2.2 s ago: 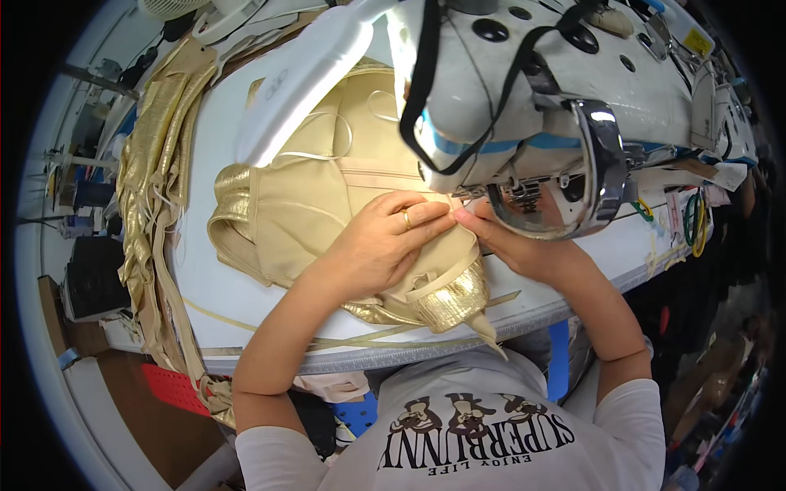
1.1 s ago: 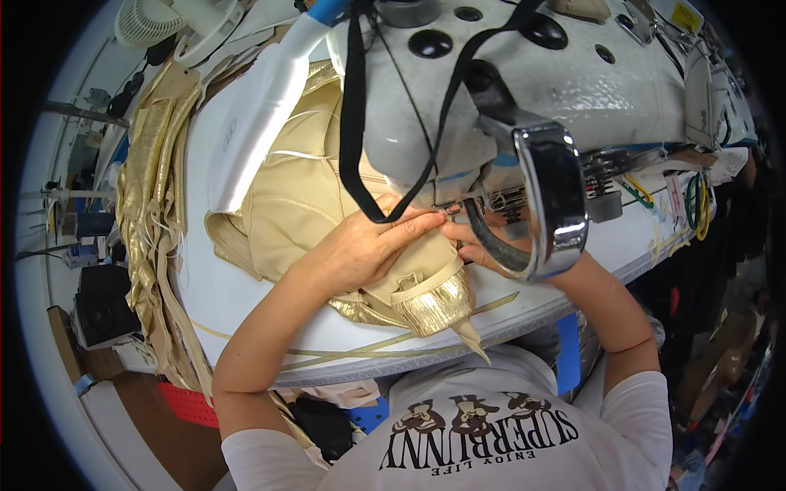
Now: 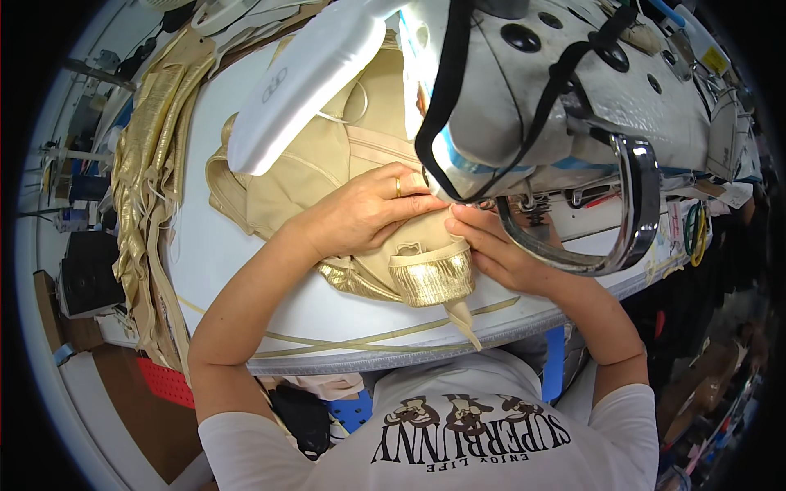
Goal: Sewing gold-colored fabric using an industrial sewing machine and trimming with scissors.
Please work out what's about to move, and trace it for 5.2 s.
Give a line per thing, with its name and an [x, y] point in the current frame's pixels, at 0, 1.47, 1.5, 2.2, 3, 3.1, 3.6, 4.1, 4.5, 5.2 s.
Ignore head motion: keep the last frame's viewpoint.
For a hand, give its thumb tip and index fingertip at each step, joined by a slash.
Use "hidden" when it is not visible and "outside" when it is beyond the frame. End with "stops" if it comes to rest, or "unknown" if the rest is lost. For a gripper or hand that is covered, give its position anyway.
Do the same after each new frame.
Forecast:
gold garment with beige lining: [341, 172] [343, 173] [343, 174] [348, 162] [354, 147] [352, 142] [354, 159] [354, 159] [354, 153] [347, 151]
left hand: [410, 225]/[443, 206] [422, 264]/[446, 208] [422, 264]/[447, 209] [416, 254]/[439, 213] [411, 228]/[435, 204] [413, 220]/[433, 202] [432, 263]/[445, 241] [425, 253]/[435, 240] [442, 287]/[450, 276] [415, 241]/[431, 221]
right hand: [476, 254]/[454, 221] [469, 260]/[457, 225] [469, 260]/[455, 225] [469, 257]/[453, 216] [470, 247]/[451, 210] [469, 244]/[450, 206] [471, 249]/[450, 223] [472, 249]/[453, 224] [472, 238]/[451, 208] [467, 273]/[457, 249]

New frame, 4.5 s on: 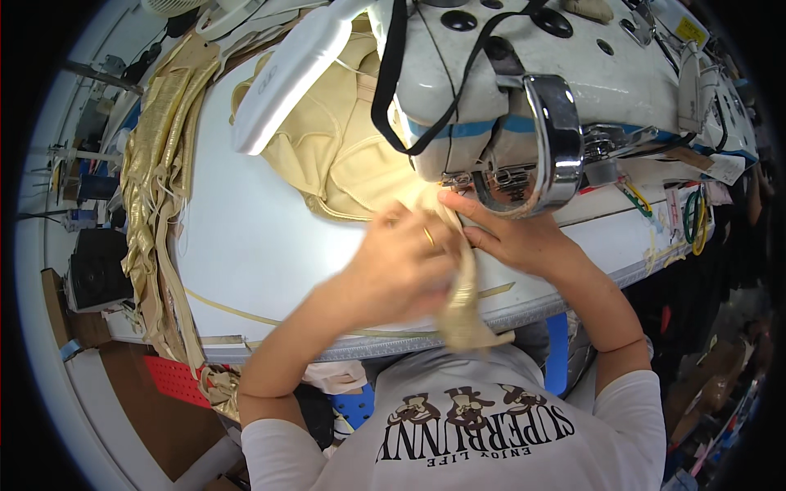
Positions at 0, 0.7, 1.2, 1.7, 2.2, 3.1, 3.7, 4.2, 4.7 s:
gold garment with beige lining: [350, 147] [343, 146] [343, 143] [342, 143] [343, 143] [326, 145] [327, 146] [325, 144] [319, 144]
left hand: [437, 275]/[445, 263] [410, 230]/[425, 211] [420, 236]/[433, 219] [415, 252]/[431, 236] [417, 249]/[431, 235] [432, 249]/[436, 228] [431, 236]/[443, 204] [441, 317]/[442, 303] [433, 246]/[446, 219]
right hand: [467, 227]/[445, 198] [463, 261]/[451, 238] [466, 242]/[447, 213] [469, 249]/[457, 230] [470, 249]/[454, 226] [471, 252]/[464, 249] [469, 252]/[465, 248] [468, 249]/[453, 242] [465, 261]/[456, 257]

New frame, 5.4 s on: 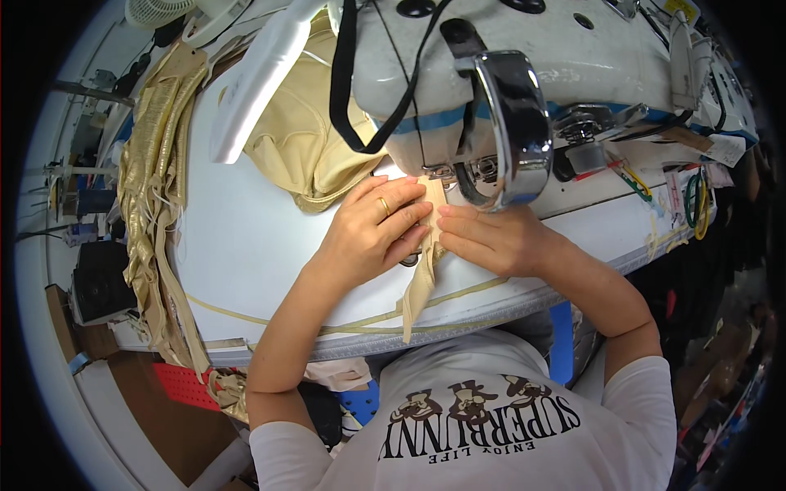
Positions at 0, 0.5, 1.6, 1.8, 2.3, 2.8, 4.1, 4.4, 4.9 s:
left hand: [423, 228]/[427, 207] [419, 218]/[424, 198] [420, 231]/[437, 198] [417, 230]/[428, 201] [436, 256]/[435, 240] [427, 245]/[425, 226] [426, 261]/[428, 241] [425, 254]/[429, 240] [419, 234]/[428, 207]
right hand: [460, 240]/[451, 235] [459, 233]/[443, 218] [466, 241]/[450, 235] [457, 238]/[444, 211] [453, 247]/[449, 223] [456, 248]/[440, 240] [455, 224]/[443, 210] [454, 250]/[441, 238] [460, 250]/[445, 238]

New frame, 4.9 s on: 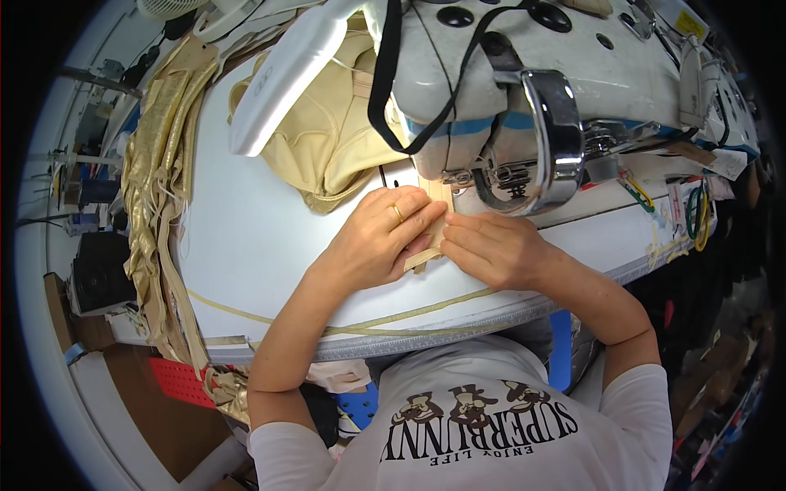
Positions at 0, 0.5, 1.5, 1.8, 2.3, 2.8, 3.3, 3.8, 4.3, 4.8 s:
left hand: [425, 238]/[436, 211] [425, 239]/[444, 202] [430, 230]/[437, 204] [431, 224]/[436, 198] [437, 225]/[447, 200] [435, 226]/[447, 203] [429, 222]/[439, 203] [424, 226]/[446, 201] stops
right hand: [466, 255]/[452, 242] [470, 253]/[453, 240] [468, 247]/[454, 237] [462, 239]/[451, 228] [464, 246]/[455, 236] [468, 246]/[458, 234] [471, 233]/[458, 224] [472, 241]/[464, 235] [475, 236]/[457, 217] [477, 237]/[462, 219]

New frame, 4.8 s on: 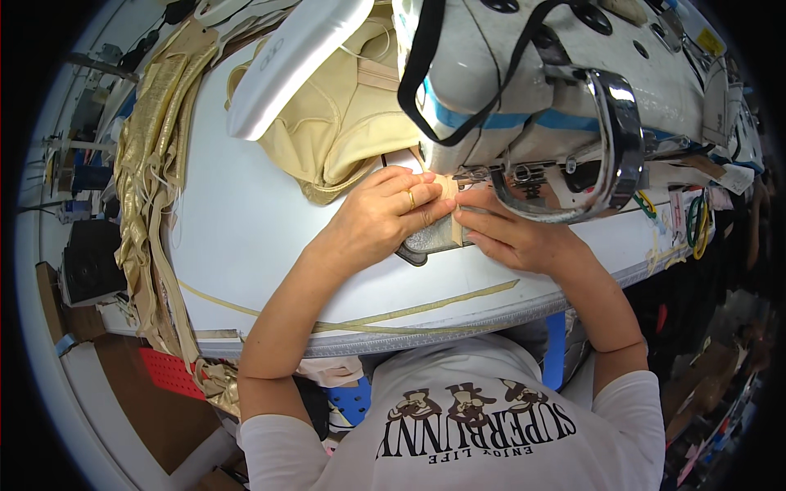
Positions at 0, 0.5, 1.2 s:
gold garment with beige lining: [336, 123] [343, 122] [320, 112]
left hand: [424, 221]/[450, 199] [418, 206]/[440, 184] [409, 161]/[425, 132]
right hand: [479, 234]/[465, 215] [477, 226]/[462, 202] [485, 205]/[476, 199]

